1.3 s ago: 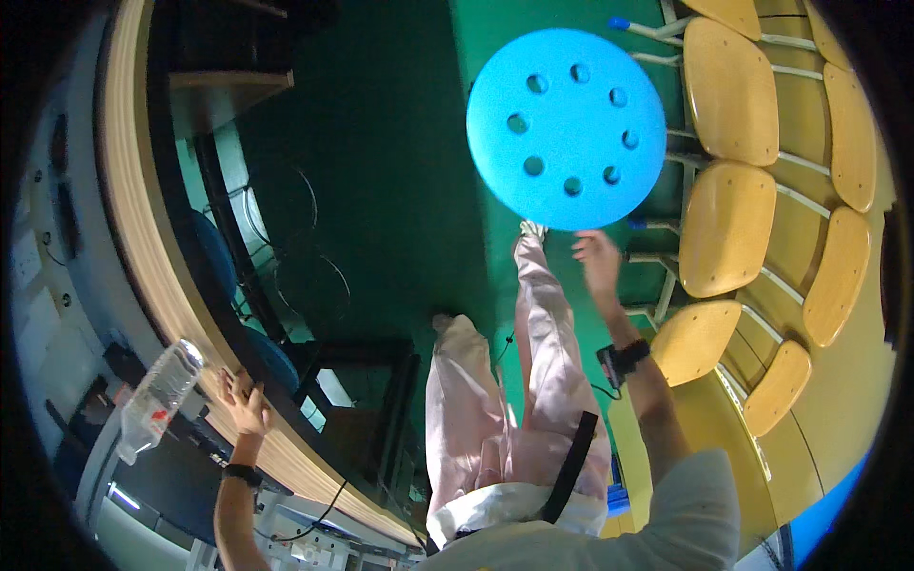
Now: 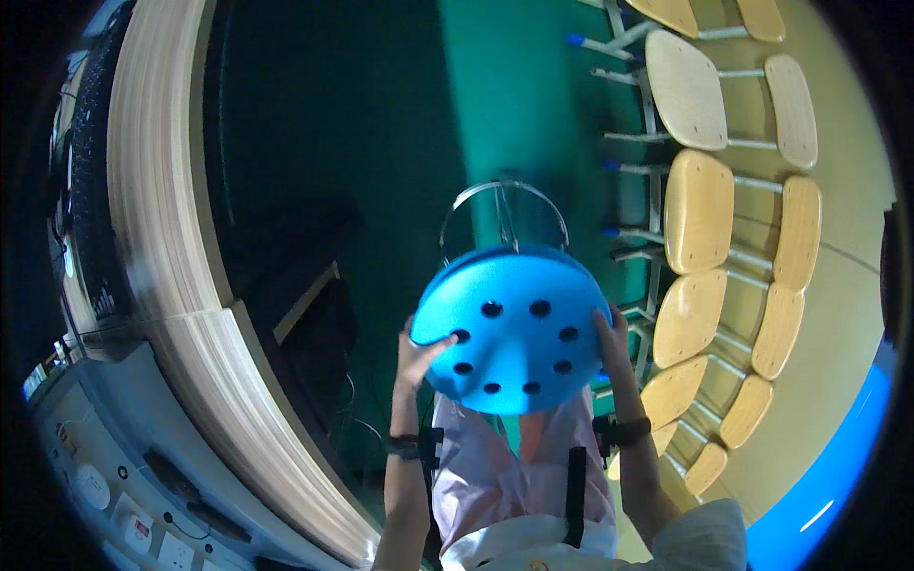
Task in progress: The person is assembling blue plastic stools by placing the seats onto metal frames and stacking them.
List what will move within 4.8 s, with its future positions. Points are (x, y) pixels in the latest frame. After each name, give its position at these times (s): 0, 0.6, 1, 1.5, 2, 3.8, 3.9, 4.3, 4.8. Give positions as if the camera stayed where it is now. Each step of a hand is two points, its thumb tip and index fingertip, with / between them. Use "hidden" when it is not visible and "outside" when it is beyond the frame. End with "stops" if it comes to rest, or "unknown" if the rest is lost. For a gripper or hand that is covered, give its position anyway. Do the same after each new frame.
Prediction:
blue round stool with metal frame: (513, 337) (448, 83) (412, 57) outside hidden outside stops
blue round stool with metal frame: hidden hidden hidden hidden (431, 70) (431, 70) (431, 70) (367, 54) (235, 69)
left hand: (452, 336)/(432, 315) (389, 90)/(362, 101) (372, 86)/(328, 107) outside unknown
right hand: (592, 305)/(591, 295) (507, 29)/(514, 36) (486, 22)/(496, 24) outside unknown

